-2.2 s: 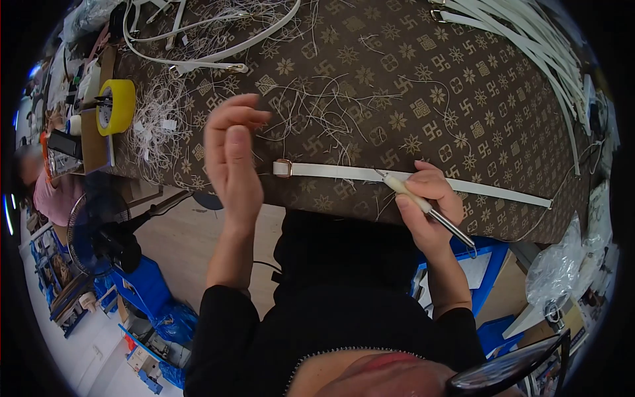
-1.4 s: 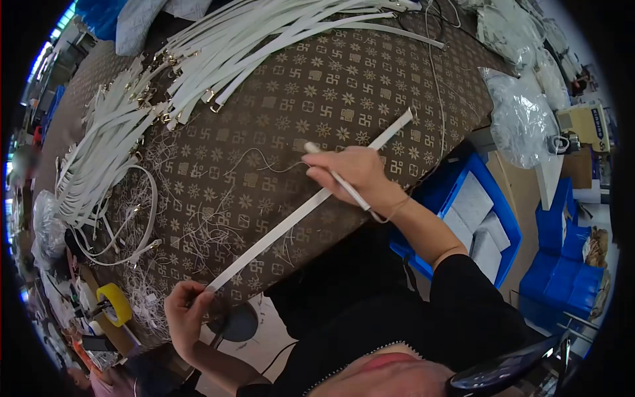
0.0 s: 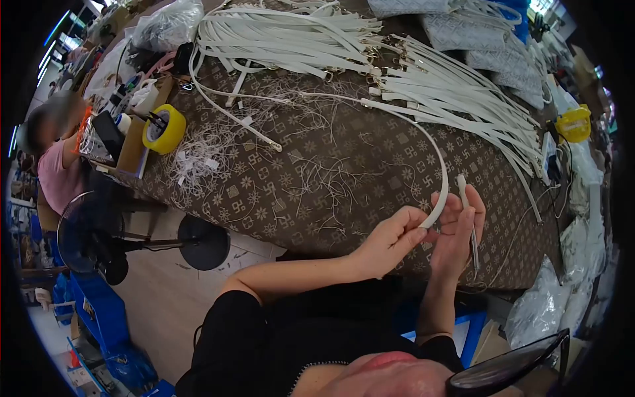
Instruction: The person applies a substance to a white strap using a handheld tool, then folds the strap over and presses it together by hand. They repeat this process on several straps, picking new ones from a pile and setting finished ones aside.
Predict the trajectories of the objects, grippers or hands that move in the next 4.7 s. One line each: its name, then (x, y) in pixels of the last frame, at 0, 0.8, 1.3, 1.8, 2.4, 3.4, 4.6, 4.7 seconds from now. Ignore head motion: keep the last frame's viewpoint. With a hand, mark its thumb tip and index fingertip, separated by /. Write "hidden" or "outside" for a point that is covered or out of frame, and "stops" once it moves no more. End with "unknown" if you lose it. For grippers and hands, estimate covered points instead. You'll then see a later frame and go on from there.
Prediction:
white and metal pen-shaped tool: (469, 220) (462, 265) (423, 267) (409, 274) (415, 265) (430, 269) (455, 239) (451, 232)
white strap with gold buckle: (437, 151) (360, 221) (380, 267) (384, 261) (388, 265) (391, 260) (342, 217) (340, 220)
left hand: (421, 233)/(428, 223) (362, 185)/(375, 167) (369, 277)/(392, 254) (368, 271)/(389, 246) (372, 263)/(389, 267) (379, 269)/(382, 241) (290, 200)/(290, 182) (313, 203)/(315, 179)
right hand: (467, 208)/(464, 188) (444, 265)/(450, 255) (396, 270)/(404, 255) (382, 268)/(390, 261) (389, 260)/(402, 253) (405, 266)/(422, 256) (459, 239)/(438, 214) (461, 233)/(435, 212)

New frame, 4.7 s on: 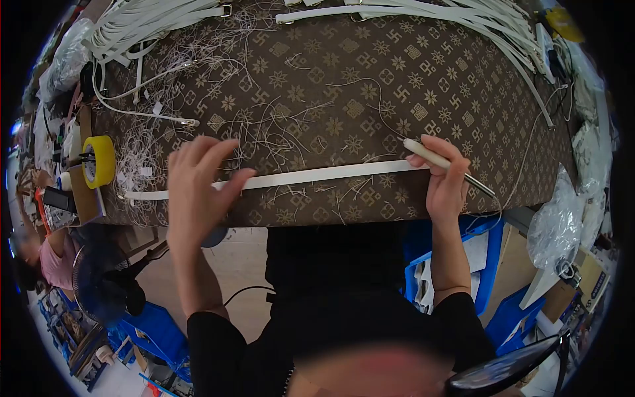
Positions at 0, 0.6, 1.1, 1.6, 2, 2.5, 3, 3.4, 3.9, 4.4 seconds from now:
white and metal pen-shaped tool: (449, 167) (448, 165) (444, 165) (445, 165) (445, 167) (414, 210) (424, 194) (422, 188) (421, 190) (416, 194)
white strap with gold buckle: (298, 177) (307, 176) (303, 174) (302, 176) (305, 175) stops
left hand: (252, 175)/(241, 146) (354, 179)/(355, 170) (237, 144)/(232, 132) (356, 179)/(357, 169) (344, 177)/(347, 175) (338, 180)/(344, 171) (353, 225)/(353, 195) (352, 202)/(353, 184) (352, 176)/(357, 167) (335, 178)/(340, 168)
right hand: (464, 170)/(422, 138) (455, 155)/(421, 135) (447, 151)/(417, 135) (443, 151)/(419, 137) (441, 153)/(420, 140) (380, 201)/(388, 188) (393, 184)/(400, 169) (393, 176)/(399, 161) (393, 178)/(399, 163) (388, 186)/(395, 169)

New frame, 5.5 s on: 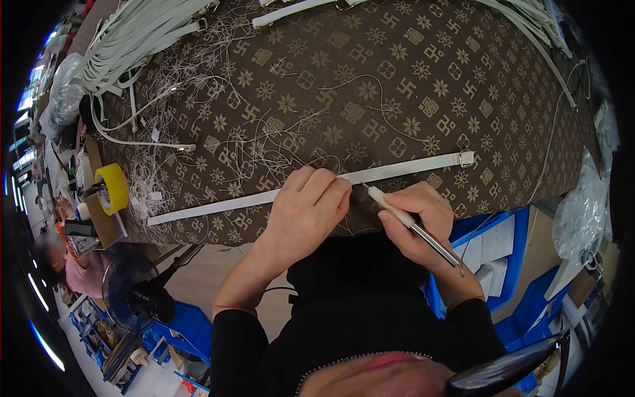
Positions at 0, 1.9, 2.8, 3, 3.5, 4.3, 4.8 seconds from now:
white and metal pen-shaped tool: (412, 224) hidden (409, 225) (408, 226) (393, 226) stops
white strap with gold buckle: (313, 188) (308, 188) (304, 189) (304, 189) stops
left hand: (338, 193)/(345, 186) (339, 188)/(347, 180) (342, 195)/(334, 175) (340, 189)/(337, 180) (326, 191)/(323, 186) (328, 190)/(323, 187) unknown

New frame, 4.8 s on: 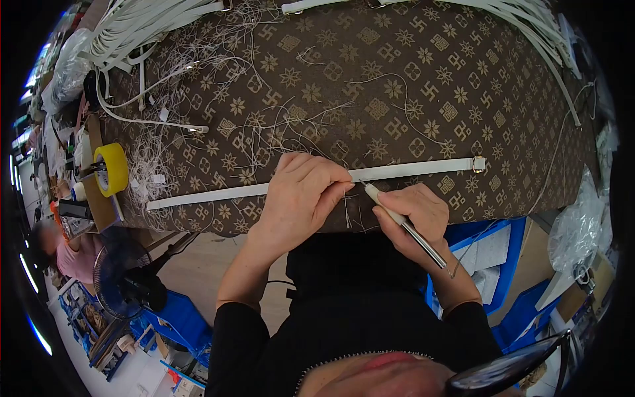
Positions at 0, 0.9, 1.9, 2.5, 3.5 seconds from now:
white and metal pen-shaped tool: (405, 224) (404, 224) (448, 202) (445, 197) (419, 225)
white strap with gold buckle: (318, 181) (317, 181) (318, 196) (308, 193) (307, 193)

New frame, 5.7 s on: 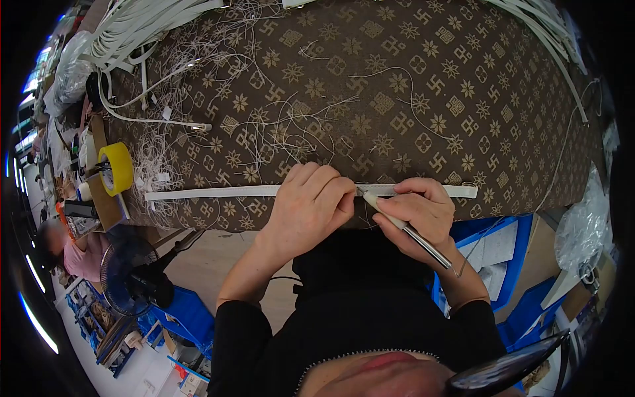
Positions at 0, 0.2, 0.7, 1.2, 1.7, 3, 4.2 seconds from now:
white and metal pen-shaped tool: (405, 227) (405, 227) (421, 227) (420, 225) (418, 223) (403, 228) (397, 226)
left hand: (344, 192)/(348, 187) (344, 192)/(348, 187) (292, 165)/(280, 156) (328, 198)/(328, 190) (332, 195)/(334, 194) (329, 200)/(332, 197) (329, 200)/(331, 195)
right hand: (377, 213)/(380, 203) (377, 213)/(380, 203) (386, 213)/(394, 202) (387, 213)/(394, 202) (385, 210)/(392, 197) (373, 215)/(378, 203) (367, 214)/(368, 203)

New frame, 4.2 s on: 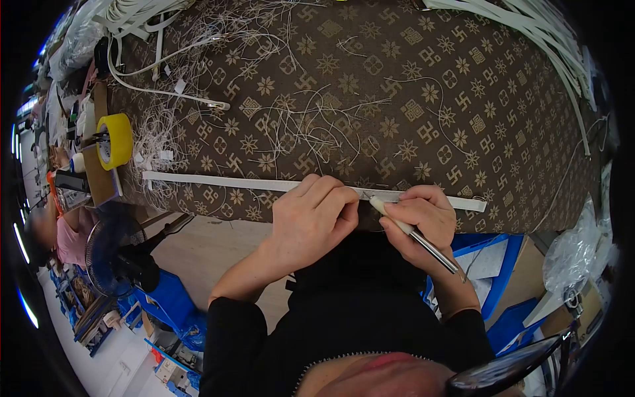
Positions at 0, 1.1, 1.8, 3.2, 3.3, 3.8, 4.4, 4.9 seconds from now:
white and metal pen-shaped tool: (412, 232) (410, 232) (422, 231) (575, 204) (591, 169) hidden (541, 217) (530, 203)
white strap with gold buckle: (316, 189) (316, 189) (317, 187) (402, 144) (423, 97) (488, 15) stops
white strap with gold buckle: (113, 73) (113, 73) (113, 73) (113, 73) (113, 73) (113, 73) (154, 150) (302, 198)
left hand: (346, 199)/(352, 195) (347, 199)/(352, 196) (338, 201)/(331, 187) (215, 167)/(218, 148) (224, 128)/(228, 107) (171, 87)/(185, 42) (331, 137)/(316, 129) (302, 198)/(307, 177)
right hand: (382, 217)/(387, 207) (382, 218)/(386, 208) (387, 218)/(395, 208) (584, 166)/(588, 162) (601, 131)/(605, 128) unknown

